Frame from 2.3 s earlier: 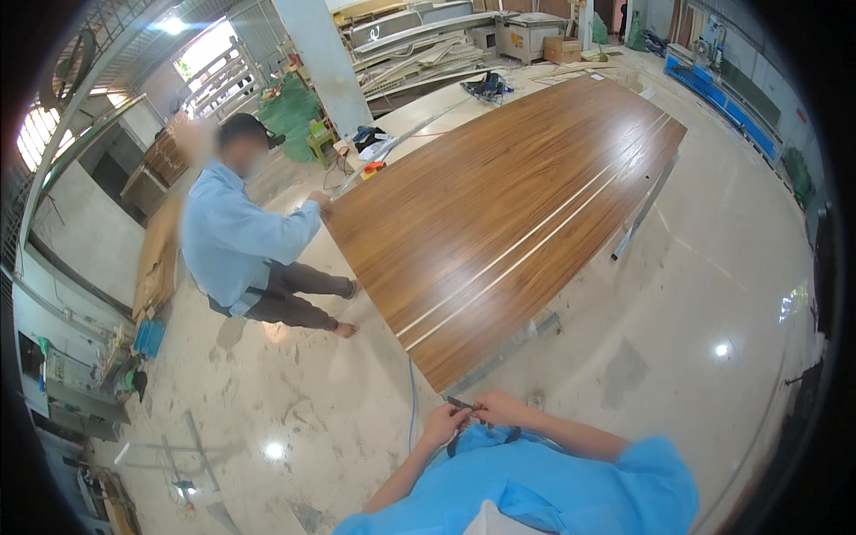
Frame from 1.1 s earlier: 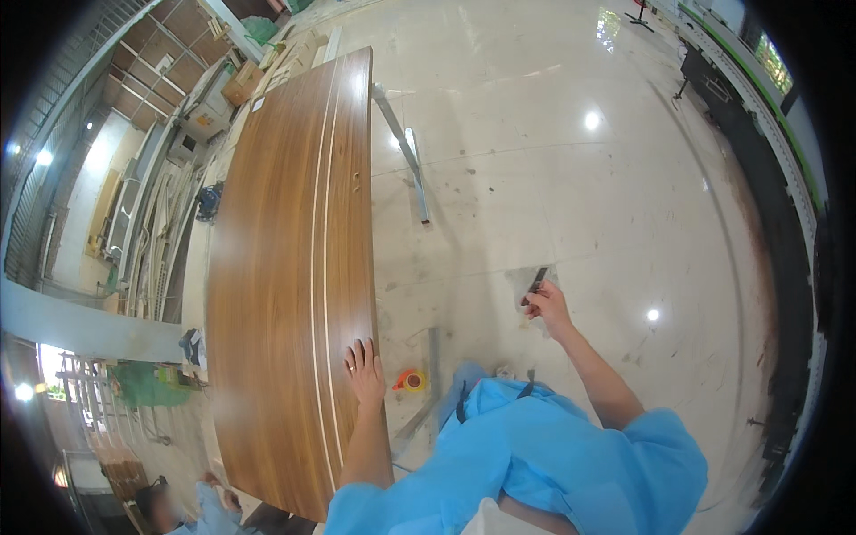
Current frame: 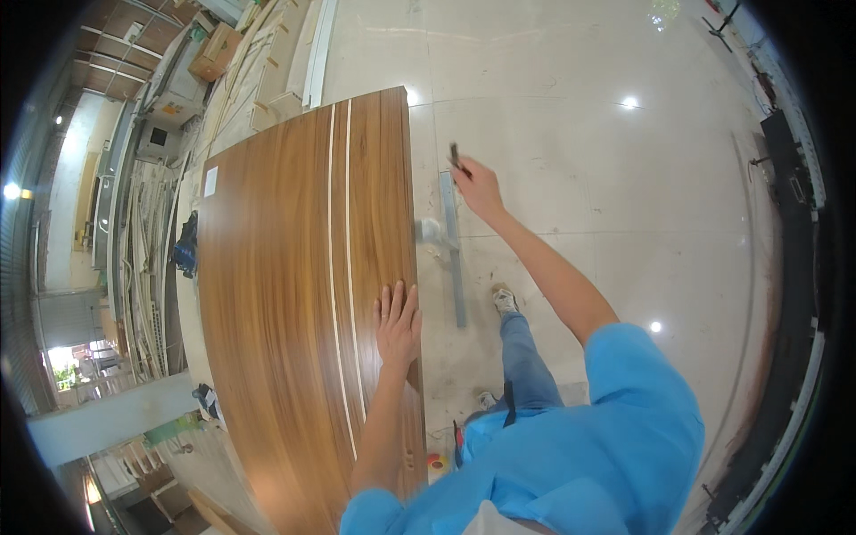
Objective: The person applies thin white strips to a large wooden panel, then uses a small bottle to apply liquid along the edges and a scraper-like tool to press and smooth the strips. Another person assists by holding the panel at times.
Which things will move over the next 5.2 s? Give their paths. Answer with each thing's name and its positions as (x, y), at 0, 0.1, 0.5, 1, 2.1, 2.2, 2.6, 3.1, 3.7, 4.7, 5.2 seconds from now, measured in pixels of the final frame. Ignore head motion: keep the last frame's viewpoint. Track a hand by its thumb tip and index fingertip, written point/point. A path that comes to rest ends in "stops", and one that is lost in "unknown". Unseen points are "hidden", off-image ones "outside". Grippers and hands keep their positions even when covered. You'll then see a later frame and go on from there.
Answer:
small flat metal scraper blade: (455, 156) (424, 113) (399, 92) (398, 95) (397, 89) (403, 85) (410, 165) (412, 207) (414, 303) (424, 445) (427, 490)
left hand: (419, 311)/(413, 287) (418, 291)/(411, 266) (421, 295)/(410, 267) (419, 295)/(409, 269) (401, 282)/(394, 265) (401, 282)/(394, 265) (394, 272)/(388, 258) (382, 426)/(370, 415) (359, 486)/(344, 477) stops
right hand: (454, 170)/(457, 173) (426, 124)/(426, 124) (409, 102)/(401, 97) (409, 110)/(399, 99) (411, 101)/(403, 94) (409, 92)/(403, 88) (420, 181)/(408, 168) (423, 235)/(410, 224) (427, 320)/(412, 307) (435, 450)/(420, 446) (435, 491)/(425, 485)

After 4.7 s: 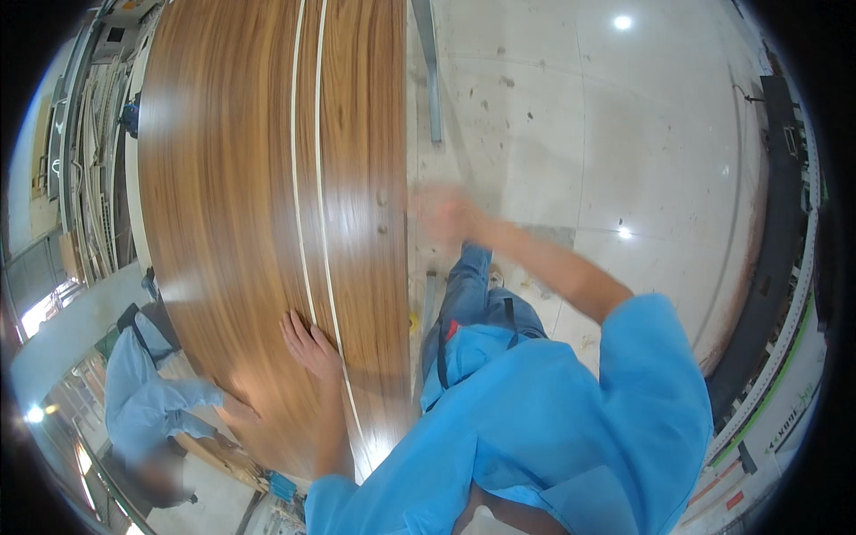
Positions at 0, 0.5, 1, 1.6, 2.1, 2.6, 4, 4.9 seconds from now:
small flat metal scraper blade: (398, 209) (402, 302) (403, 339) (409, 374) (413, 220) (404, 407) (415, 434) (409, 446)
left hand: (313, 327)/(292, 313) (311, 318)/(290, 304) (310, 316)/(288, 301) (320, 368)/(301, 354) (327, 436)/(309, 430) (325, 428)/(307, 424) (344, 438)/(325, 432) (355, 467)/(339, 462)
right hand: (416, 212)/(394, 197) (413, 306)/(398, 293) (417, 346)/(402, 337) (413, 383)/(401, 379) (410, 228)/(404, 210) (420, 411)/(403, 409) (420, 438)/(406, 437) (418, 452)/(407, 450)

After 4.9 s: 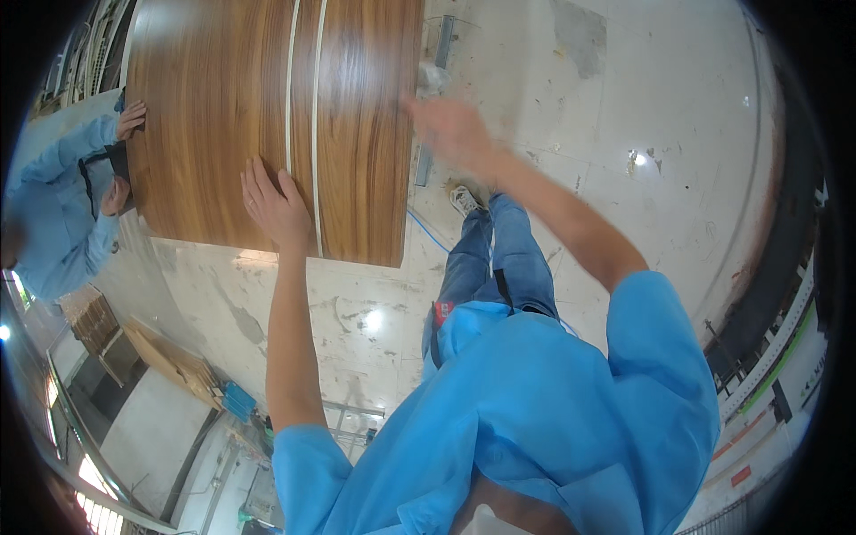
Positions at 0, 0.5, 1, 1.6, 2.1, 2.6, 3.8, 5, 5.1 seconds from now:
small flat metal scraper blade: (405, 103) (416, 100) (397, 308) (593, 153) (624, 130) (536, 2) (260, 117) stops
left hand: (284, 172)/(258, 158) (282, 168)/(255, 154) (279, 170)/(253, 157) (401, 189)/(376, 161) (330, 246)/(342, 220) (360, 238)/(372, 212) (494, 183)/(486, 172) (667, 2)/outside outside
right hand: (423, 126)/(401, 101) (423, 124)/(407, 100) (414, 297)/(394, 292) (586, 164)/(583, 169) (620, 135)/(616, 137) (538, 17)/(535, 13) (526, 166)/(526, 161) (676, 8)/(665, 4) outside

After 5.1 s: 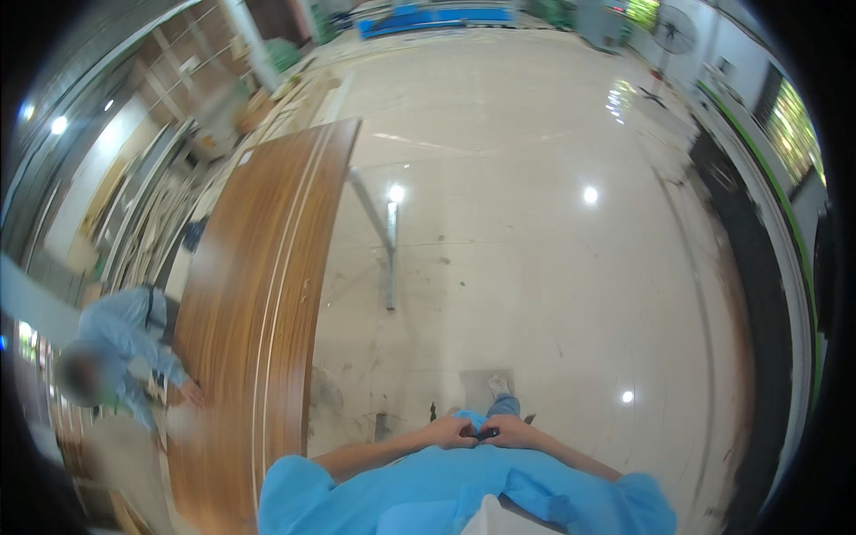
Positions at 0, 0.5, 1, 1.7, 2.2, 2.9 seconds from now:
left hand: (475, 444)/(469, 435) (507, 424)/(498, 429) (500, 444)/(495, 446) outside outside outside
right hand: (482, 444)/(481, 436) (511, 415)/(502, 415) (513, 445)/(505, 447) outside outside outside

